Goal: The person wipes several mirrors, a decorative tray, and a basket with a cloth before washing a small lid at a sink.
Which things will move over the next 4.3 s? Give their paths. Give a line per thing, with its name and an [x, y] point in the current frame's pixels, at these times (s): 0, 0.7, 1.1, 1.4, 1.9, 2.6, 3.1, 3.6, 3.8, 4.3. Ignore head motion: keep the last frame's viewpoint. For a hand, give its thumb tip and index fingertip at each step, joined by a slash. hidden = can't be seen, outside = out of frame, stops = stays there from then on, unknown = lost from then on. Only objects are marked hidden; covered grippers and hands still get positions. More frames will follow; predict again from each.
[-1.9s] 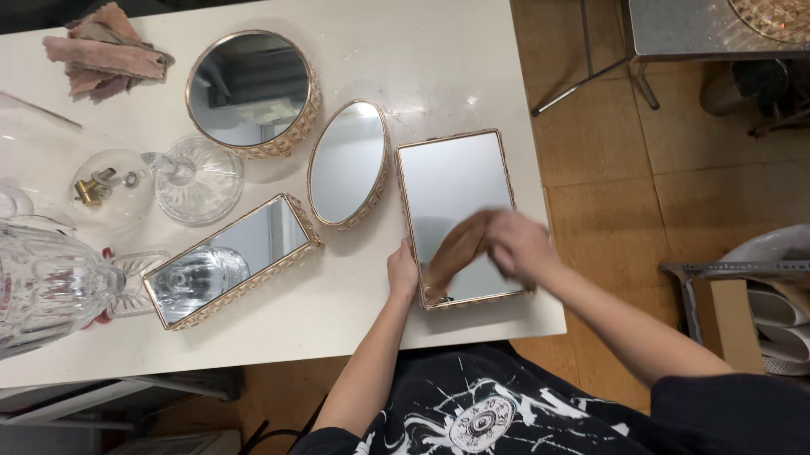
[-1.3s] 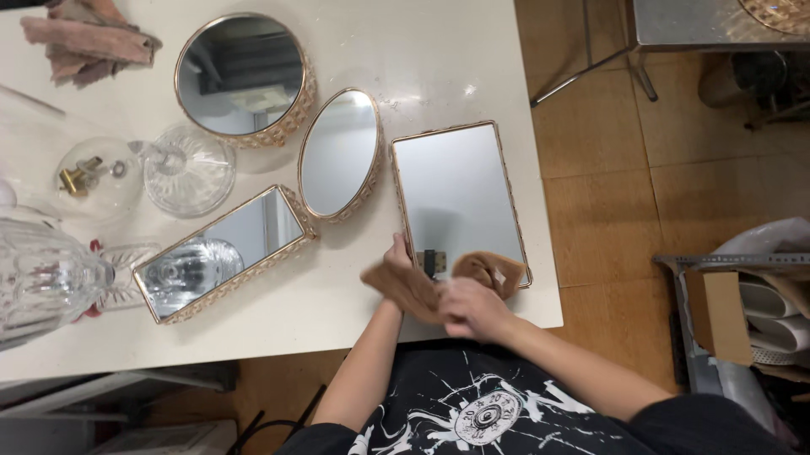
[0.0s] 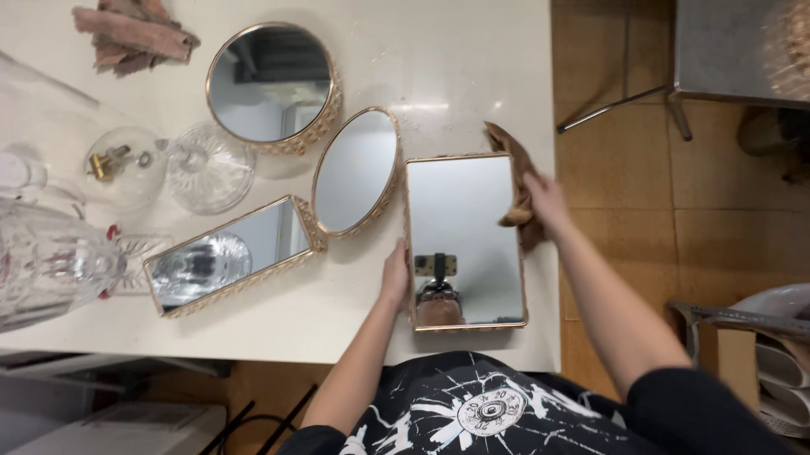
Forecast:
brown cleaning cloth: [521, 190] [591, 305] [603, 344] [612, 340] [617, 343] [621, 346] [617, 348] [646, 339] [624, 345] [522, 381]
wide rectangular mirrored gold tray: [464, 241] [499, 268] [529, 282] [540, 283] [545, 277] [549, 282] [549, 281] [575, 280] [564, 276] [477, 317]
left hand: [399, 238]/[419, 242] [422, 229]/[433, 245] [472, 256]/[459, 204] [503, 272]/[471, 203] [510, 272]/[471, 204] [513, 275]/[471, 206] [507, 275]/[469, 206] [503, 275]/[484, 222] [512, 278]/[492, 225] [493, 370]/[478, 315]
right hand: [528, 177]/[525, 179] [596, 261]/[579, 237] [601, 304]/[587, 263] [616, 298]/[599, 272] [624, 301]/[601, 272] [626, 307]/[604, 275] [625, 308]/[603, 279] [666, 296]/[645, 263] [643, 311]/[627, 279] [504, 380]/[500, 346]

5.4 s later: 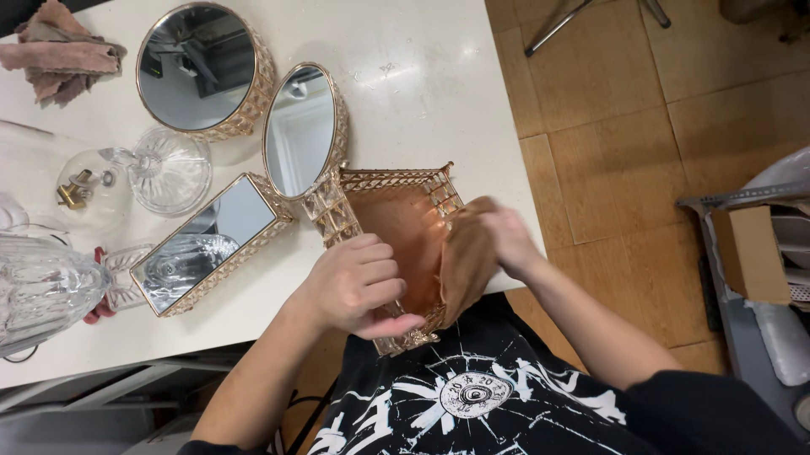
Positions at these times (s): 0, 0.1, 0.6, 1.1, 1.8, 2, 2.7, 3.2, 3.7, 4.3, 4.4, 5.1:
brown cleaning cloth: [466, 259] [492, 262] [604, 369] [405, 201] [440, 189] [443, 218] [534, 145] [424, 208] [568, 84] [507, 151] [506, 170] [452, 161]
wide rectangular mirrored gold tray: [395, 246] [396, 245] [411, 219] [410, 234] [402, 233] [403, 237] [398, 236] [406, 226] [394, 239] [358, 252] [358, 257] [377, 259]
left hand: [421, 319]/[382, 298] [419, 315]/[383, 294] [423, 245]/[388, 244] [438, 288]/[402, 282] [417, 280]/[392, 276] [419, 282]/[394, 279] [397, 285]/[374, 287] [410, 262]/[389, 268] [402, 291]/[375, 293] [362, 335]/[329, 335] [369, 333]/[335, 335] [413, 328]/[368, 337]
right hand: [485, 224]/[467, 224] [537, 220]/[506, 220] [760, 382]/[668, 339] [404, 247]/[413, 237] [439, 207]/[446, 204] [444, 239]/[459, 239] [563, 83]/[558, 95] [460, 162]/[441, 169] [662, 9]/[628, 5] [505, 182]/[498, 150] [493, 195]/[481, 164] [458, 198]/[459, 181]

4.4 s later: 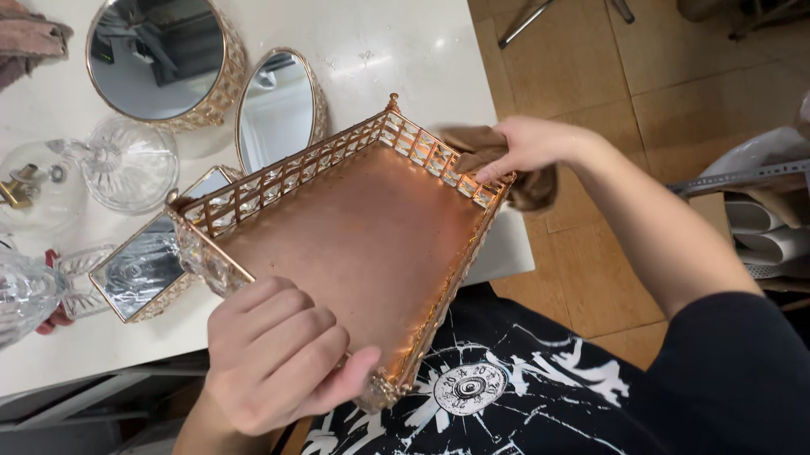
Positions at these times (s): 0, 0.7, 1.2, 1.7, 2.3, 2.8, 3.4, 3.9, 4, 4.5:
brown cleaning cloth: [494, 158] [439, 150] [485, 121] [668, 87] [464, 115] [653, 192] [646, 222] [612, 218] [605, 215] [596, 217]
wide rectangular mirrored gold tray: [348, 250] [368, 252] [391, 267] [367, 252] [402, 253] [400, 266] [393, 134] [403, 95] [407, 99] [383, 71]
left hand: [374, 331]/[339, 334] [419, 323]/[372, 334] [427, 322]/[380, 333] [403, 340]/[364, 348] [458, 305]/[410, 317] [466, 285]/[413, 306] [461, 57]/[422, 76] outside outside outside
right hand: [482, 183]/[467, 153] [446, 188]/[446, 170] [499, 120]/[493, 93] [724, 46]/[710, 37] [570, 121]/[525, 96] [701, 170]/[710, 149] [692, 198]/[702, 182] [644, 193]/[653, 183] [637, 193]/[644, 183] [626, 200]/[619, 187]

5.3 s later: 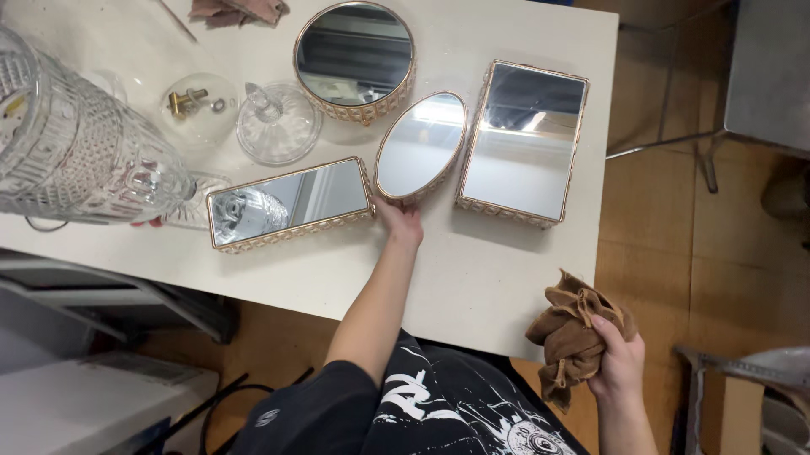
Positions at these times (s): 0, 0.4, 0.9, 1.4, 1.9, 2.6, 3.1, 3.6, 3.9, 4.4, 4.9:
brown cleaning cloth: [573, 335] [531, 364] [534, 378] [457, 272] [493, 249] [478, 252] [434, 232] [397, 267] [461, 242] [371, 250] [385, 264]
oval mirrored gold tray: [420, 147] [420, 158] [405, 240] [384, 257] [377, 237] [338, 242] [314, 235] [322, 234] [313, 265] [313, 240] [329, 230]
left hand: [374, 195]/[394, 189] [367, 190]/[384, 183] [418, 225]/[404, 236] [354, 316]/[317, 283] [342, 300]/[296, 275] [307, 298]/[264, 276] [302, 295]/[261, 275] [309, 306]/[266, 284] [303, 334]/[258, 304] [330, 318]/[288, 296] [345, 306]/[308, 287]
right hand: [601, 319]/[601, 306] [556, 348]/[560, 335] [567, 366]/[580, 353] [501, 303]/[505, 263] [440, 277]/[443, 252] [490, 271]/[480, 211] [475, 241]/[464, 204] [396, 321]/[399, 242] [464, 301]/[446, 207] [369, 260]/[372, 223] [387, 290]/[373, 275]

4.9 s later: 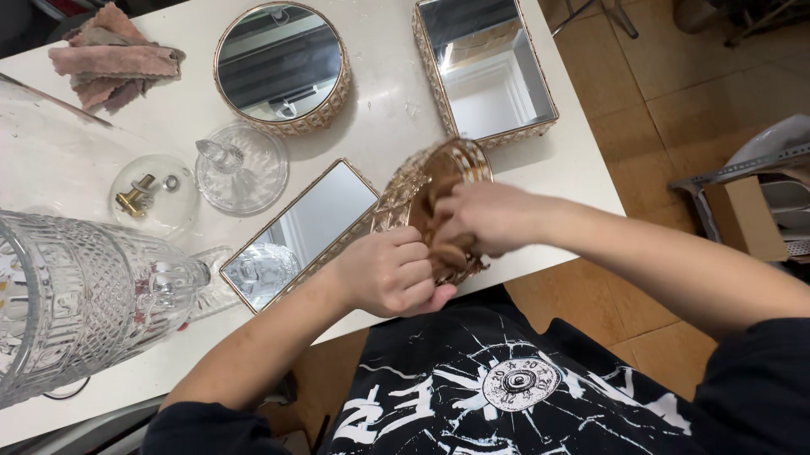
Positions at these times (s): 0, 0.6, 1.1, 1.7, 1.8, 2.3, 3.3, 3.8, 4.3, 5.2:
brown cleaning cloth: [445, 234] [468, 181] [446, 176] [747, 159] [756, 177] [760, 178] [566, 179] [510, 231] [511, 214] [357, 226]
oval mirrored gold tray: [433, 212] [433, 232] [436, 219] [510, 221] [533, 223] [548, 198] [514, 175] stops
narrow rectangular mirrored gold tray: [300, 234] [300, 234] [300, 234] [300, 234] [300, 234] [300, 234] [300, 234] [317, 242] [332, 208] [295, 282]
left hand: [452, 283]/[410, 286] [436, 282]/[392, 289] [446, 278]/[405, 286] [471, 240]/[447, 257] [474, 212]/[461, 237] [460, 188]/[468, 192] [234, 318]/[252, 311] [244, 282]/[266, 270] [286, 222]/[295, 244] [337, 336]/[282, 351]
right hand: [460, 255]/[441, 249] [470, 191]/[458, 158] [474, 181]/[456, 166] [795, 170]/outside [781, 188]/outside [761, 181]/outside [576, 175]/[576, 158] [528, 228]/[540, 206] [527, 213]/[533, 189] [380, 199]/[348, 202]

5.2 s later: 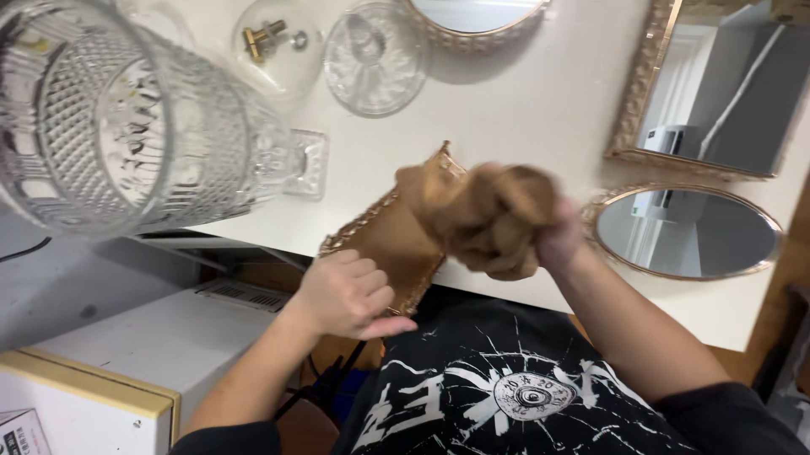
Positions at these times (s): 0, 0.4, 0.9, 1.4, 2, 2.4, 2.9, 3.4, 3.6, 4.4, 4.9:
brown cleaning cloth: [487, 217] [451, 195] [392, 233] [398, 229] [735, 200] [747, 311] [695, 329] [689, 311] [673, 313] [749, 315] outside
narrow rectangular mirrored gold tray: [395, 240] [363, 239] [372, 236] [365, 244] [394, 230] [434, 186] [449, 177] [465, 166] stops
round mirrored gold tray: [478, 15] [478, 15] [478, 15] [478, 15] [478, 15] [478, 15] [478, 15] outside outside outside [646, 249]
left hand: [413, 318]/[358, 306] [385, 327]/[334, 308] [375, 322]/[331, 302] [378, 319]/[328, 306] [398, 290]/[354, 287] [328, 133]/[356, 151] [348, 177]/[371, 173] [417, 42]/[436, 40] [417, 40]/[441, 20] outside [555, 334]/[498, 276]
right hand: [533, 205]/[490, 183] [476, 149]/[437, 155] [381, 260]/[377, 245] [414, 230]/[414, 214] outside outside [801, 352]/[795, 317] [785, 332]/[773, 296] [783, 334]/[748, 303] outside outside

